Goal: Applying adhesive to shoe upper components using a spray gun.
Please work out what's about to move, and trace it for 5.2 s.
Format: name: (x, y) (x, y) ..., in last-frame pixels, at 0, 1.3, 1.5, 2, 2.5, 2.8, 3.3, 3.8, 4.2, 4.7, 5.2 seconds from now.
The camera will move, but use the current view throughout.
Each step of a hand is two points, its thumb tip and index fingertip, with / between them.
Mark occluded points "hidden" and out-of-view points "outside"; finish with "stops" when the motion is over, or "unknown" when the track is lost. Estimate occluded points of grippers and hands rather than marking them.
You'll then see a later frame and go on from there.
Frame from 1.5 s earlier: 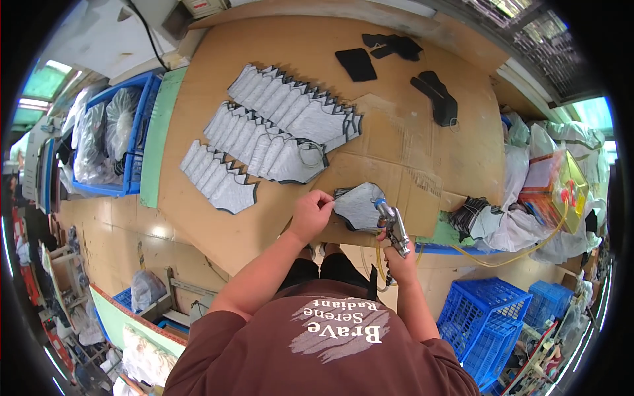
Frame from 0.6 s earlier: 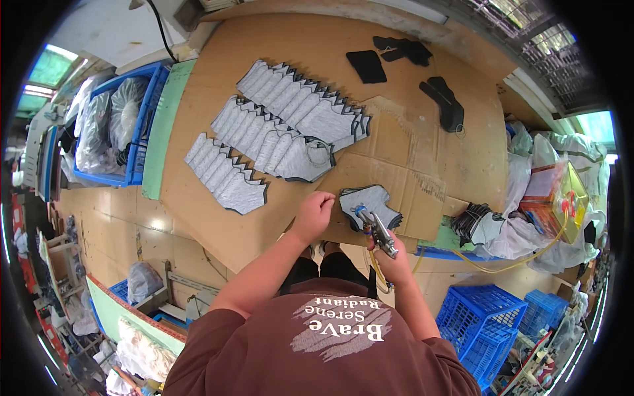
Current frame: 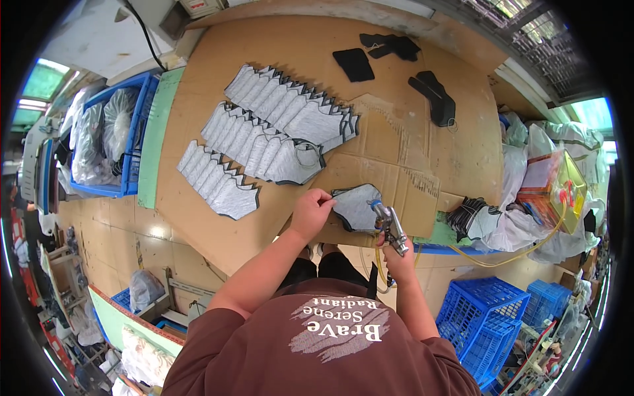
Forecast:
metal spray gun: (391, 228) (376, 232) (382, 230) (388, 227) (378, 228) (372, 232) (385, 227) (385, 228) (377, 230) (373, 232) (390, 225)
gray black-edged fabric piece: (357, 206) (246, 209) (246, 209) (246, 209) (246, 209) hidden hidden hidden hidden hidden hidden
gray black-edged fabric piece: hidden (361, 205) (361, 206) (334, 203) (258, 212) (252, 212) (252, 212) (252, 212) (252, 212) hidden hidden
gray black-edged fabric piece: hidden hidden hidden (361, 206) (361, 206) (361, 206) (357, 205) (315, 214) (266, 219) stops
left hand: (332, 204)/(327, 200) (334, 207)/(329, 196) (336, 208)/(332, 197) (303, 208)/(300, 206) (233, 222)/(231, 218) (304, 210)/(300, 202) (331, 204)/(328, 198) (284, 220)/(282, 216) (240, 230)/(237, 225) (327, 206)/(324, 199) (332, 202)/(329, 198)
right hand: (384, 246)/(381, 232) (374, 251)/(367, 239) (378, 249)/(373, 239) (384, 253)/(377, 233) (378, 254)/(368, 235) (373, 254)/(364, 238) (380, 248)/(377, 235) (382, 255)/(375, 234) (377, 254)/(369, 238) (374, 254)/(367, 242) (384, 245)/(380, 233)

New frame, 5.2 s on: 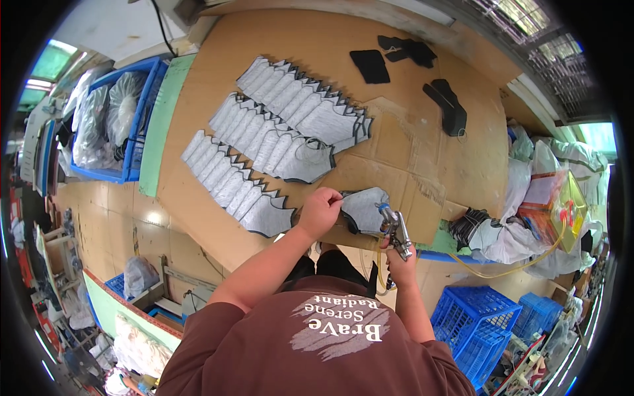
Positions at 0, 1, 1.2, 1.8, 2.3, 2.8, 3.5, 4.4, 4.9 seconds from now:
metal spray gun: (395, 231) (378, 229) (380, 233) (374, 235) (392, 232) (388, 235) (387, 236) (391, 234) (397, 231)
gray black-edged fabric piece: (366, 209) (183, 192) (175, 190) stops
gray black-edged fabric piece: hidden (371, 208) (371, 208) (368, 209) (363, 207) (205, 202) (185, 200) stops
gray black-edged fabric piece: hidden hidden hidden hidden hidden (218, 201) (202, 205) (203, 205) (255, 212)
left hand: (340, 203)/(337, 199) (167, 199)/(161, 197) (230, 188)/(228, 184) (337, 199)/(337, 200) (336, 199)/(334, 198) (186, 208)/(188, 209) (188, 206)/(182, 209) (193, 219)/(193, 220) (249, 233)/(248, 231)
right hand: (388, 250)/(385, 237) (374, 255)/(368, 238) (375, 257)/(370, 242) (372, 255)/(368, 242) (385, 250)/(383, 239) (384, 260)/(378, 240) (382, 261)/(376, 242) (388, 260)/(380, 240) (394, 257)/(388, 236)

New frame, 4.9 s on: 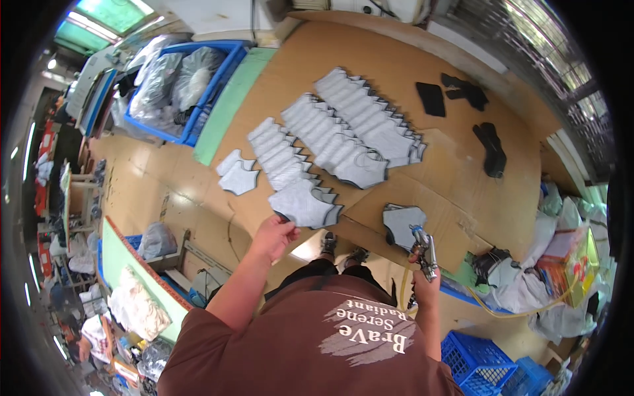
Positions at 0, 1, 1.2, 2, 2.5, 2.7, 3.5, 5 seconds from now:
metal spray gun: (425, 251) (412, 252) (410, 251) (418, 253) (416, 252) (415, 253) (406, 253) (409, 252)
gray black-edged fabric piece: (300, 204) (406, 225) (406, 225) (401, 224) (247, 191) (243, 189) stops
gray black-edged fabric piece: hidden hidden hidden hidden (405, 225) (405, 225) (405, 225) (237, 199)
left hand: (289, 222)/(289, 220) (384, 226)/(381, 213) (384, 225)/(381, 213) (376, 216)/(376, 210) (226, 192)/(228, 189) (222, 189)/(223, 186) (358, 207)/(360, 204) (214, 197)/(211, 195)
right hand: (417, 275)/(416, 255) (408, 270)/(406, 261) (406, 269)/(404, 262) (412, 276)/(411, 257) (410, 275)/(406, 257) (410, 274)/(406, 256) (402, 270)/(399, 260) (404, 270)/(401, 259)

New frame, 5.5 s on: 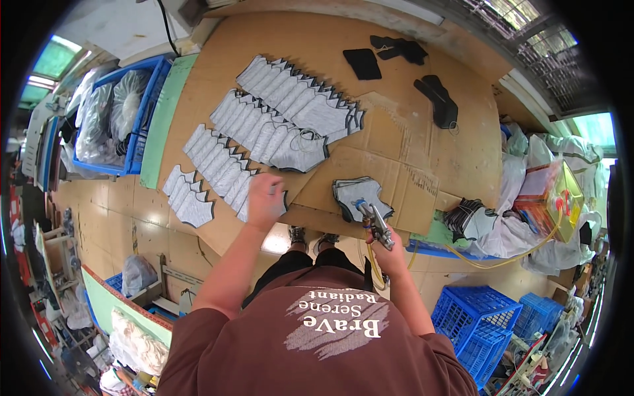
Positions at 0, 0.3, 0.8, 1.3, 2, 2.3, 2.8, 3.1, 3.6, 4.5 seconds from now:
metal spray gun: (377, 225) (390, 222) (389, 222) (383, 218) (385, 221) (373, 222) (373, 220) (388, 220) (389, 222) (373, 225)
gray black-edged fabric piece: (362, 198) (359, 198) (349, 194) (205, 218) (202, 216) (202, 216) (202, 216) (202, 216) (202, 216) hidden
gray black-edged fabric piece: hidden hidden hidden (361, 197) (361, 197) (361, 197) (362, 197) (361, 198) (298, 195) (207, 223)
left hand: (278, 188)/(276, 183) (335, 199)/(332, 187) (318, 197)/(314, 193) (184, 225)/(183, 222) (258, 221)/(240, 194) (295, 211)/(288, 194) (337, 201)/(339, 185) (337, 199)/(338, 185) (269, 200)/(268, 197) (247, 197)/(245, 194)

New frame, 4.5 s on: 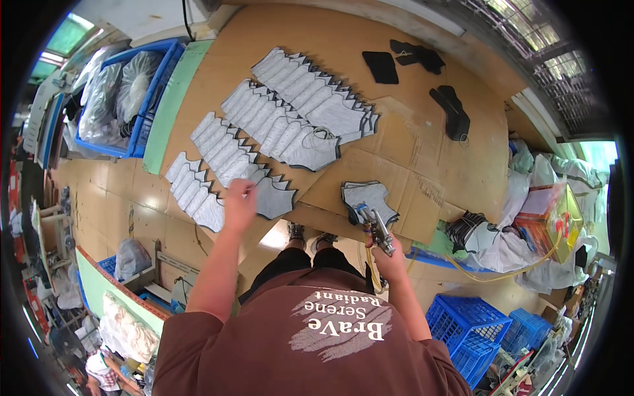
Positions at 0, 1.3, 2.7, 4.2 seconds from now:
metal spray gun: (378, 230) (395, 225) (382, 228) (378, 227)
gray black-edged fabric piece: (369, 202) (366, 203) (220, 222) hidden
gray black-edged fabric piece: hidden hidden (368, 201) (227, 228)
left hand: (253, 191)/(252, 187) (348, 201)/(345, 193) (308, 199)/(307, 193) (202, 227)/(199, 223)
right hand: (375, 248)/(371, 239) (386, 244)/(383, 229) (377, 249)/(373, 237) (373, 248)/(368, 235)

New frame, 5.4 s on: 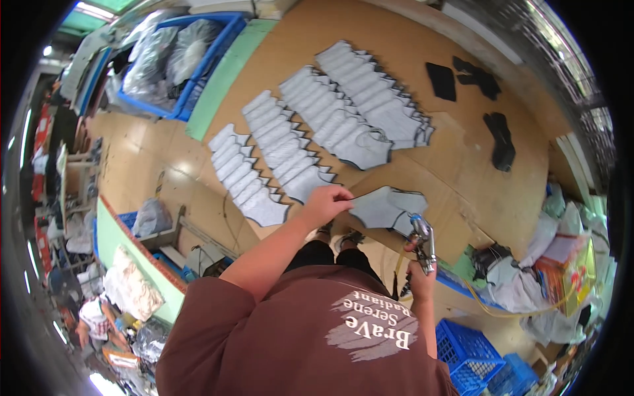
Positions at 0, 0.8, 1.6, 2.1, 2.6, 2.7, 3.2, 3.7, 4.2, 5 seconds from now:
metal spray gun: (423, 243) (410, 237) (428, 240) (422, 237) (411, 239) (408, 240) (415, 241) (425, 245) (412, 241) (419, 242)
gray black-edged fabric piece: (377, 208) (271, 216) stops
gray black-edged fabric piece: hidden (404, 210) (404, 211) (277, 127) (257, 113) (262, 111) (262, 111) (262, 111) hidden hidden
gray black-edged fabric piece: hidden hidden hidden hidden hidden hidden (404, 210) (402, 206) (262, 123) (264, 120)
left hand: (345, 206)/(345, 201) (257, 202)/(255, 198) (385, 198)/(384, 191) (251, 127)/(252, 126) (227, 112)/(224, 112) (234, 109)/(230, 107) (376, 196)/(378, 183) (372, 188)/(373, 183) (233, 121)/(234, 121) (382, 207)/(385, 191)
right hand: (412, 265)/(414, 242) (403, 255)/(401, 245) (416, 259)/(418, 241) (412, 259)/(411, 239) (403, 260)/(402, 243) (402, 261)/(400, 245) (407, 259)/(406, 248) (410, 267)/(413, 245) (403, 262)/(401, 243) (408, 258)/(409, 248)

